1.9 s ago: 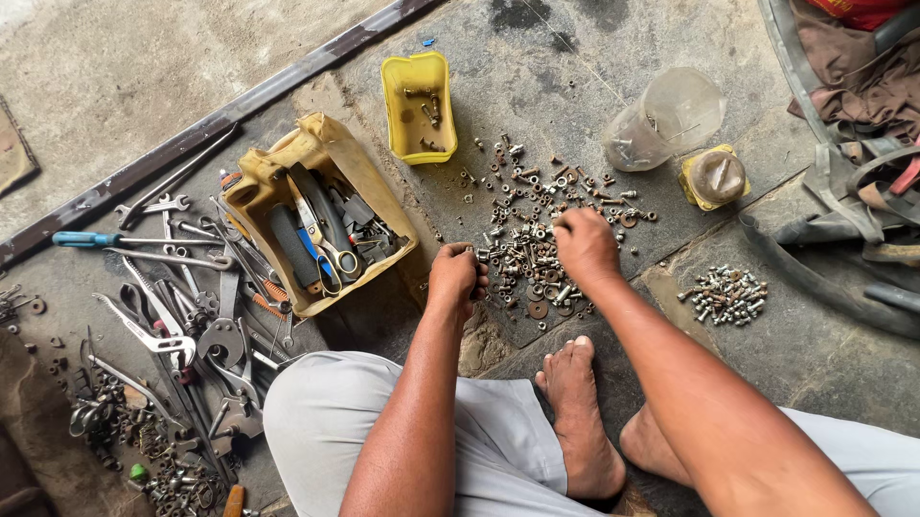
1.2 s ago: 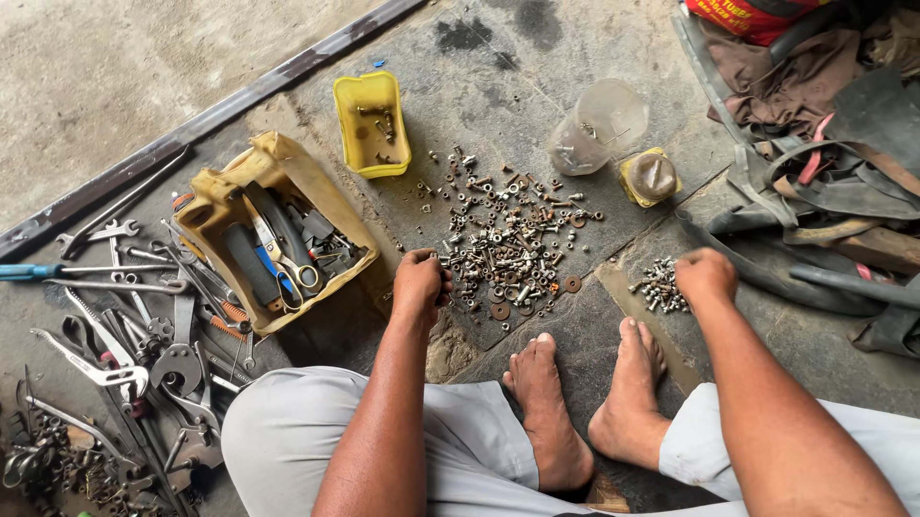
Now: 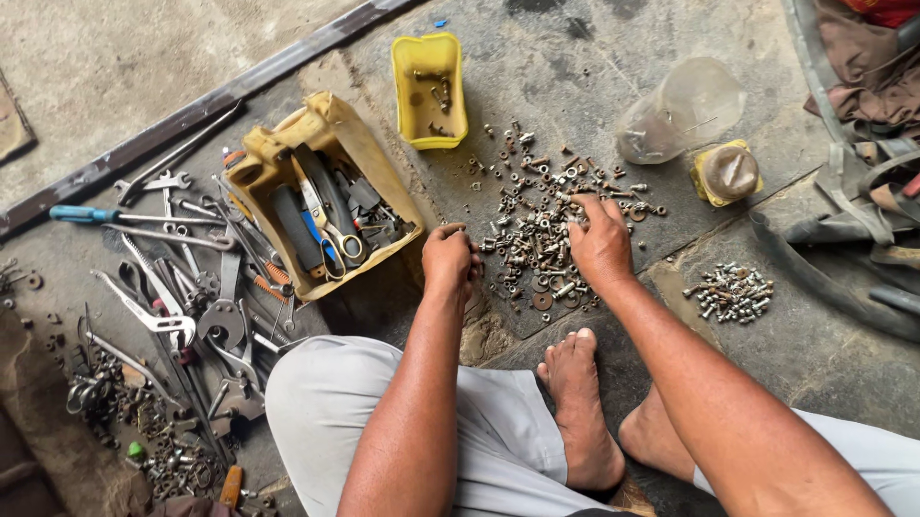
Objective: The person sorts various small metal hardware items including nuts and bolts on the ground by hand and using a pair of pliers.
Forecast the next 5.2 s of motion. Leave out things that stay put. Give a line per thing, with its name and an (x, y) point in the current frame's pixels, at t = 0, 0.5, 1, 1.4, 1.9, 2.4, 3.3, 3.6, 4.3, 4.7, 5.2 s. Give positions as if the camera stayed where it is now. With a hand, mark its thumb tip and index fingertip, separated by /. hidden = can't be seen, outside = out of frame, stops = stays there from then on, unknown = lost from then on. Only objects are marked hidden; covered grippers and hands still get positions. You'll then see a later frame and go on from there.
large pile of mixed nuts, bolts and washers: (546, 227) (550, 215) (550, 215) (550, 215) (550, 215) (550, 215) (550, 215) (546, 205) (558, 202) stops
left hand: (464, 239)/(464, 223) (461, 238)/(462, 225) (452, 231)/(453, 217) (450, 207)/(452, 190) (422, 199)/(417, 180) (406, 200)/(402, 187) (427, 200)/(428, 187) (425, 196)/(426, 184) (428, 199)/(429, 184) (437, 202)/(439, 187) (443, 203)/(447, 190)
right hand: (570, 227)/(575, 198) (529, 269)/(513, 252) (549, 303)/(543, 294) (512, 273)/(505, 257) (505, 251)/(507, 246) (716, 275)/(729, 277) (571, 264)/(574, 229) (541, 242)/(531, 214) (563, 248)/(561, 233) (578, 280)/(578, 245) (564, 253)/(559, 222)

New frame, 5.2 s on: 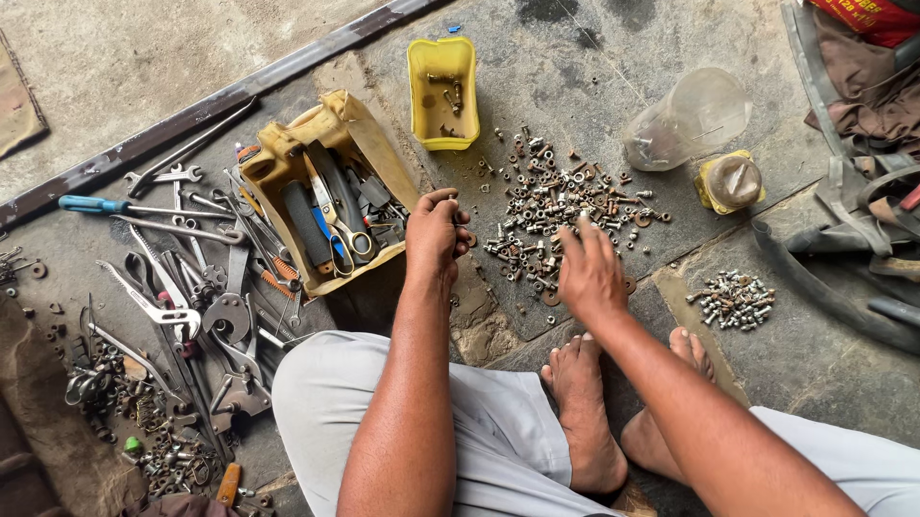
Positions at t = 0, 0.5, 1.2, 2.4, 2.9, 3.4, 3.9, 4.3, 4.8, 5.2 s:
bunch of long bolts: hidden (452, 223) (457, 228) (471, 225) (472, 219) hidden hidden hidden hidden (486, 198)
left hand: (451, 205)/(455, 192) (452, 203)/(455, 192) (455, 201)/(460, 194) (471, 199)/(476, 193) (473, 197)/(476, 190) (499, 196)/(503, 188) (488, 191)/(494, 182) (488, 191)/(494, 181) (488, 183)/(493, 174) (475, 179)/(488, 171)
right hand: (568, 260)/(564, 229) (547, 305)/(515, 272) (618, 279)/(630, 261) (569, 252)/(565, 222) (582, 304)/(573, 287) (550, 347)/(571, 337) (607, 321)/(588, 307) (600, 303)/(569, 306) (596, 303)/(570, 304) (625, 291)/(604, 292)

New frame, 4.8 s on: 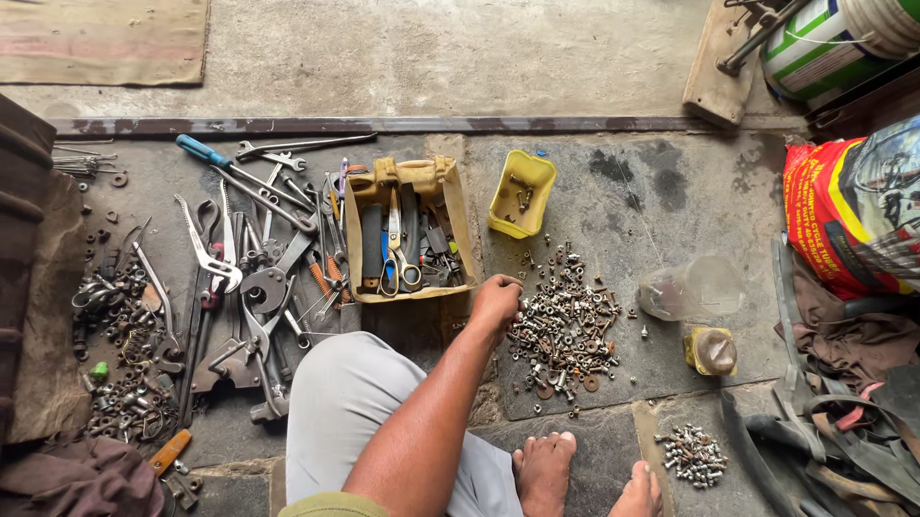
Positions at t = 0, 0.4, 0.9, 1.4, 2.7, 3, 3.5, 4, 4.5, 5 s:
large pile of mixed nuts, bolts and washers: (565, 326) (565, 326) (565, 326) (565, 326) (565, 326) (565, 326) (554, 332) (527, 338) stops
left hand: (517, 289)/(522, 285) (506, 282)/(518, 280) (502, 276)/(517, 287) (505, 273)/(523, 280) (449, 328)/(446, 323) (434, 336)/(428, 331) (416, 331)/(412, 342) (436, 344)/(432, 336) (442, 341)/(436, 329) (387, 323)/(390, 315)
right hand: (563, 435)/(540, 426) (595, 431)/(575, 426) (705, 409)/(700, 401) (532, 333)/(541, 314) (577, 364)/(584, 350) (578, 318)/(581, 291) (545, 350)/(545, 324) (526, 273)/(519, 245) (508, 277)/(509, 259) (489, 337)/(484, 318)

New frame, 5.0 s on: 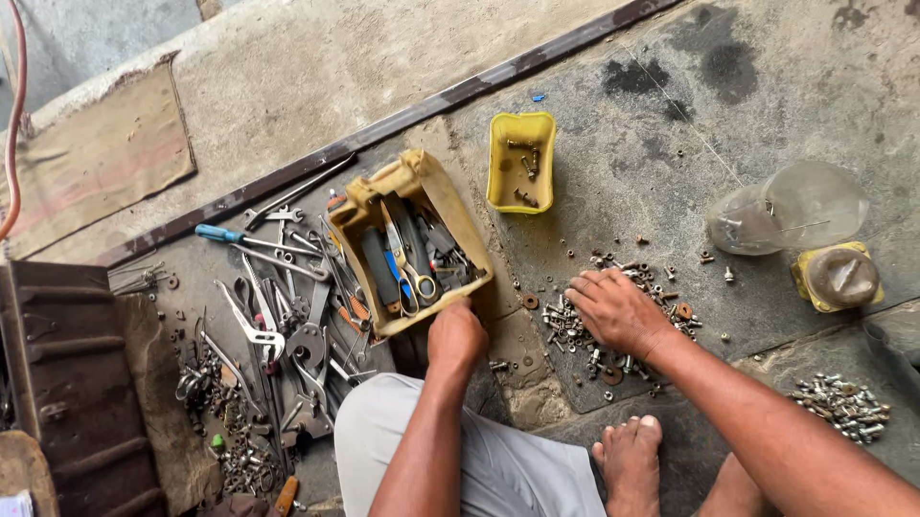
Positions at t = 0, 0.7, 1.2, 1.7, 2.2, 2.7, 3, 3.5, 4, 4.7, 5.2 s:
purple-handled screwdriver: (348, 186) (348, 186) (348, 186) (348, 186) (348, 186) (348, 186) (348, 186) (348, 186) (348, 186) (348, 186) (335, 169)
large pile of mixed nuts, bolts and washers: (615, 319) (632, 310) (645, 310) (645, 310) (655, 310) (636, 273) stops
small silver bolt with nut: hidden hidden hidden hidden hidden hidden hidden hidden (539, 329) (546, 283) (525, 303)
left hand: (466, 320)/(469, 308) (473, 316)/(467, 313) (489, 311)/(484, 304) (513, 305)/(507, 294) (501, 298)/(506, 289) (508, 292)/(517, 278) (525, 297)/(526, 294) (548, 329)/(542, 318) (524, 341)/(515, 311) (308, 271)/(306, 265) (345, 205)/(347, 206)
right hand: (577, 309)/(568, 287) (583, 314)/(582, 304) (525, 363)/(519, 355) (551, 325)/(539, 308) (593, 316)/(595, 306) (585, 362)/(581, 347) (591, 361)/(584, 341) (560, 334)/(553, 308) (549, 324)/(546, 309) (548, 287)/(550, 273) (523, 305)/(529, 293)

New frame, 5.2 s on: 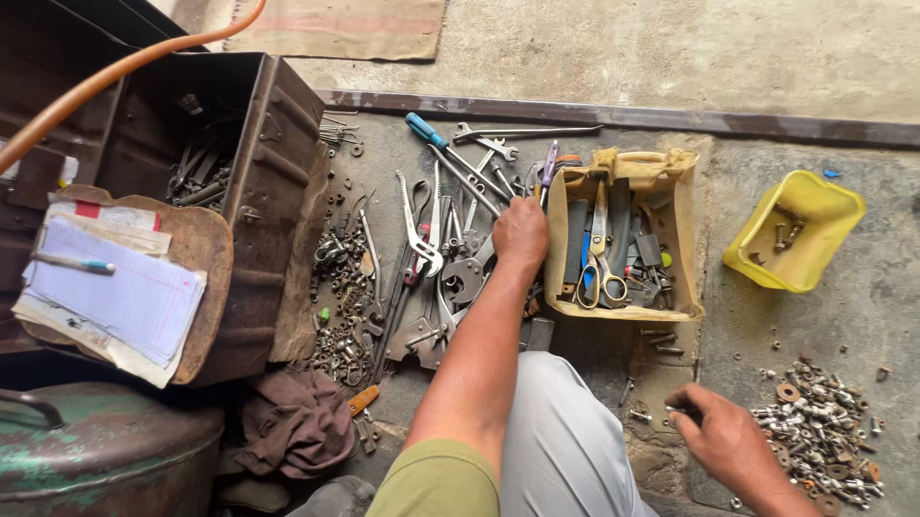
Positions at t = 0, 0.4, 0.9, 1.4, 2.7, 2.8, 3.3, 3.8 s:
metal pliers: (448, 319) (448, 319) (448, 319) (448, 319) hidden hidden (374, 432) hidden
purple-handled screwdriver: (548, 172) (511, 226) (452, 357) (558, 470) (442, 146) stops
small silver bolt with nut: (671, 411) (679, 413) (652, 405) (652, 409) (626, 411) (629, 407) (625, 395) (723, 434)
left hand: (534, 210)/(531, 211) (488, 256)/(481, 259) (415, 344)/(417, 354) (559, 447)/(543, 430) (450, 328)/(446, 317) (441, 329)/(435, 322) (381, 380)/(386, 368) (527, 323)/(511, 314)
right hand: (671, 412)/(679, 403) (682, 422)/(686, 407) (657, 418)/(650, 398) (660, 424)/(657, 403) (630, 420)/(633, 401) (635, 419)/(637, 399) (637, 410)/(633, 390) (733, 450)/(727, 426)

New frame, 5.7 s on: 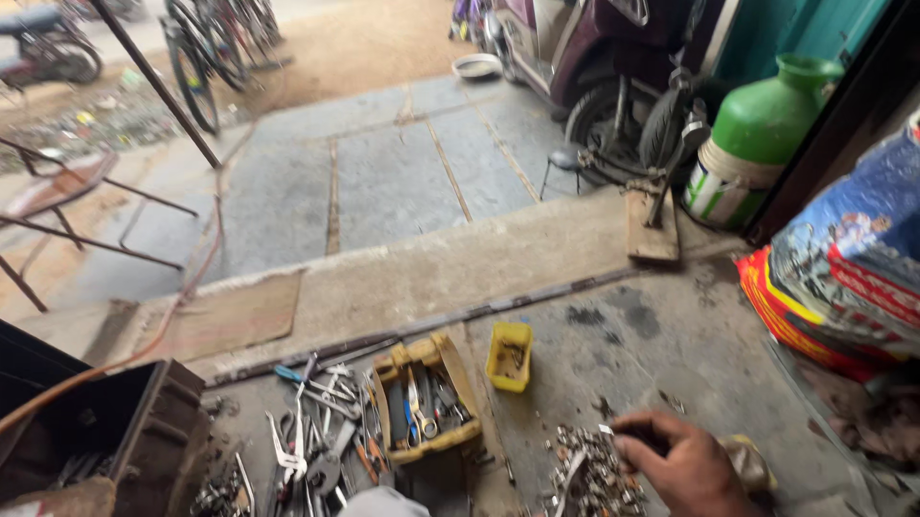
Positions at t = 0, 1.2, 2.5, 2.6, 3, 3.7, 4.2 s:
metal pliers: hidden (573, 475) (573, 485) (561, 480) (560, 471) (561, 467) (566, 494)
small silver bolt with nut: (605, 429) (585, 448) (588, 464) (572, 452) (571, 438) (569, 438) (586, 477)
small flat spanner: hidden hidden (607, 471) (617, 450) (598, 453) (589, 461) (597, 492)
right hand: (622, 427)/(619, 416) (600, 453)/(594, 438) (622, 476)/(617, 467) (633, 463)/(630, 455) (630, 478)/(603, 441) (618, 491)/(592, 461) outside/(593, 511)

